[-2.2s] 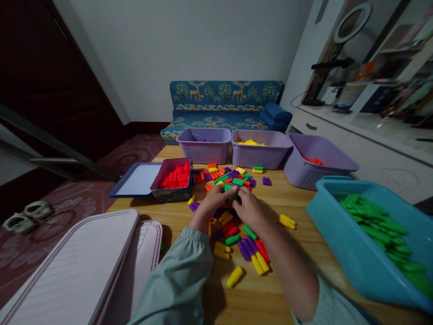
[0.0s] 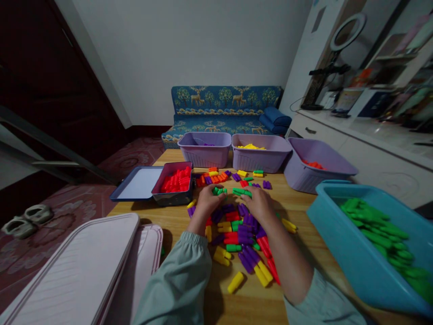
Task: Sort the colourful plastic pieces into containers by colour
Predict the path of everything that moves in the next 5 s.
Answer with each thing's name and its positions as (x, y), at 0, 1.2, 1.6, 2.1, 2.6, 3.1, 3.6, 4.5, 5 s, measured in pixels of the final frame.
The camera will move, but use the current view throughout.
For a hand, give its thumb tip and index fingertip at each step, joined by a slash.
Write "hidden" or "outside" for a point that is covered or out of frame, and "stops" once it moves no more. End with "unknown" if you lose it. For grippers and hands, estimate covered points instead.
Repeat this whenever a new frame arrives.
bunch of green plastic pieces: (242, 192) (228, 193) (229, 192) (231, 193) (228, 194) (231, 193) (253, 183) hidden hidden
left hand: (226, 195)/(224, 189) (219, 178)/(217, 183) (235, 190)/(229, 194) (219, 184)/(217, 186) (219, 175)/(225, 183) (231, 187)/(232, 196) (226, 188)/(228, 191) (225, 193)/(225, 190) (217, 205)/(225, 194)
right hand: (243, 195)/(241, 190) (229, 198)/(227, 190) (229, 198)/(229, 193) (236, 191)/(236, 190) (225, 199)/(227, 189) (231, 190)/(230, 195) (258, 179)/(252, 177) (397, 201)/(380, 191) (240, 201)/(227, 189)

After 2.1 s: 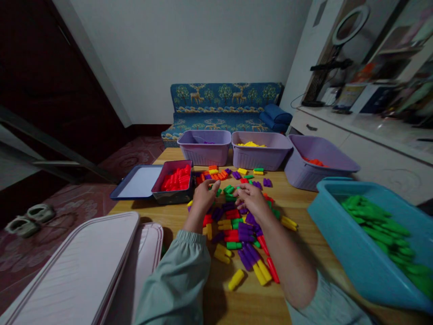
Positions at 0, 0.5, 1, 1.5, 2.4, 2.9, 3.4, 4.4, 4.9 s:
bunch of green plastic pieces: (231, 191) (228, 192) (231, 191) (252, 181) hidden hidden hidden hidden hidden
left hand: (219, 182)/(217, 184) (219, 173)/(225, 181) (230, 185)/(232, 194) (225, 186)/(228, 189) (225, 191)/(225, 188) (217, 203)/(225, 193) (218, 200)/(220, 197) (228, 188)/(229, 186) (228, 192)/(233, 186)
right hand: (236, 190)/(236, 188) (225, 197)/(227, 187) (231, 188)/(230, 193) (258, 177)/(252, 175) (398, 198)/(381, 188) (240, 199)/(227, 188) (236, 204)/(231, 199) (232, 191)/(229, 188) (238, 189)/(234, 185)

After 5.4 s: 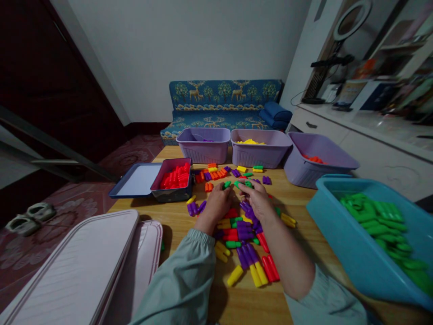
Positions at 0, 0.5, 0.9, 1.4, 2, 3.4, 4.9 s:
left hand: (232, 197)/(233, 189) (227, 184)/(220, 181) (231, 185)/(227, 182) (235, 188)/(229, 184) (235, 185)/(232, 184) (225, 192)/(226, 190) (245, 206)/(254, 208)
right hand: (238, 185)/(238, 181) (240, 178)/(239, 184) (232, 184)/(233, 183) (236, 180)/(238, 182) (238, 184)/(239, 183) (353, 178)/(350, 176) (262, 198)/(258, 190)

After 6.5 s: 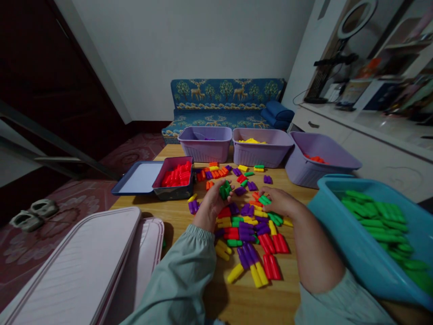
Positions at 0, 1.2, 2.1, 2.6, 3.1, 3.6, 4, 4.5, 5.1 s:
bunch of green plastic pieces: (225, 190) (229, 186) (236, 185) (237, 187) (261, 181) (377, 197) hidden hidden hidden
left hand: (225, 181)/(230, 182) (227, 176)/(232, 181) (222, 170)/(232, 180) (237, 175)/(238, 175) (235, 179)/(235, 179) (230, 180)/(228, 181) (228, 181)/(226, 180) (216, 209)/(217, 197) (218, 203)/(220, 195)
right hand: (265, 209)/(259, 199) (232, 184)/(232, 186) (237, 181)/(239, 181) (229, 191)/(229, 183) (263, 170)/(264, 171) (430, 212)/(421, 203) (405, 202)/(388, 204) (259, 177)/(259, 174) (237, 210)/(230, 198)

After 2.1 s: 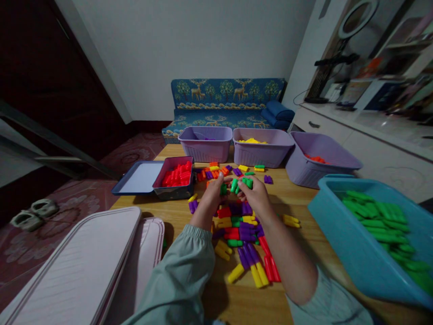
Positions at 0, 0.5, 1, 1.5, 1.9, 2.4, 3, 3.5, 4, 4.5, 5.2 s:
bunch of green plastic pieces: (236, 185) (237, 187) (262, 181) (378, 197) hidden hidden hidden hidden hidden hidden hidden
bunch of purple plastic pieces: hidden hidden hidden hidden hidden (241, 208) (235, 203) (241, 192) (233, 184) (226, 191) (228, 183)
left hand: (223, 170)/(232, 180) (237, 175)/(239, 174) (235, 179)/(235, 179) (231, 180)/(229, 181) (229, 181)/(227, 180) (217, 209)/(217, 197) (218, 203)/(220, 195) (222, 198)/(222, 190) unknown
right hand: (238, 181)/(240, 181) (229, 191)/(230, 183) (264, 169)/(264, 171) (432, 212)/(423, 203) (407, 202)/(389, 204) (260, 177)/(259, 174) (237, 209)/(230, 198) (239, 199)/(237, 190) (238, 185)/(239, 177) (229, 188)/(235, 169) (238, 179)/(237, 180)

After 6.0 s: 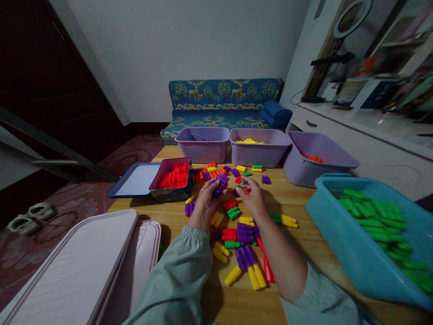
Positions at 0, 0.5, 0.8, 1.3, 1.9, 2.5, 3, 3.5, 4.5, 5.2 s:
bunch of purple plastic pieces: (219, 185) (214, 185) (214, 176) (212, 129) hidden hidden hidden hidden hidden hidden
purple plastic piece: hidden (239, 194) (238, 193) (238, 193) (238, 194) (238, 194) (237, 194) (238, 194) (238, 192) (226, 199)
small cluster of purple plastic pieces: hidden (234, 171) (234, 171) (234, 171) (234, 171) (234, 171) (234, 171) (233, 168) (216, 183) (213, 191)
left hand: (220, 182)/(217, 179) (213, 182)/(215, 179) (208, 169)/(213, 169) (208, 110)/(207, 118) (217, 156)/(220, 153) (224, 175)/(214, 177) unknown
right hand: (238, 187)/(239, 176) (240, 198)/(234, 190) (239, 197)/(235, 189) (239, 197)/(236, 190) (239, 197)/(237, 191) (239, 197)/(235, 190) (238, 198)/(234, 190) (239, 197)/(235, 190) (238, 195)/(236, 190) (224, 204)/(219, 192)

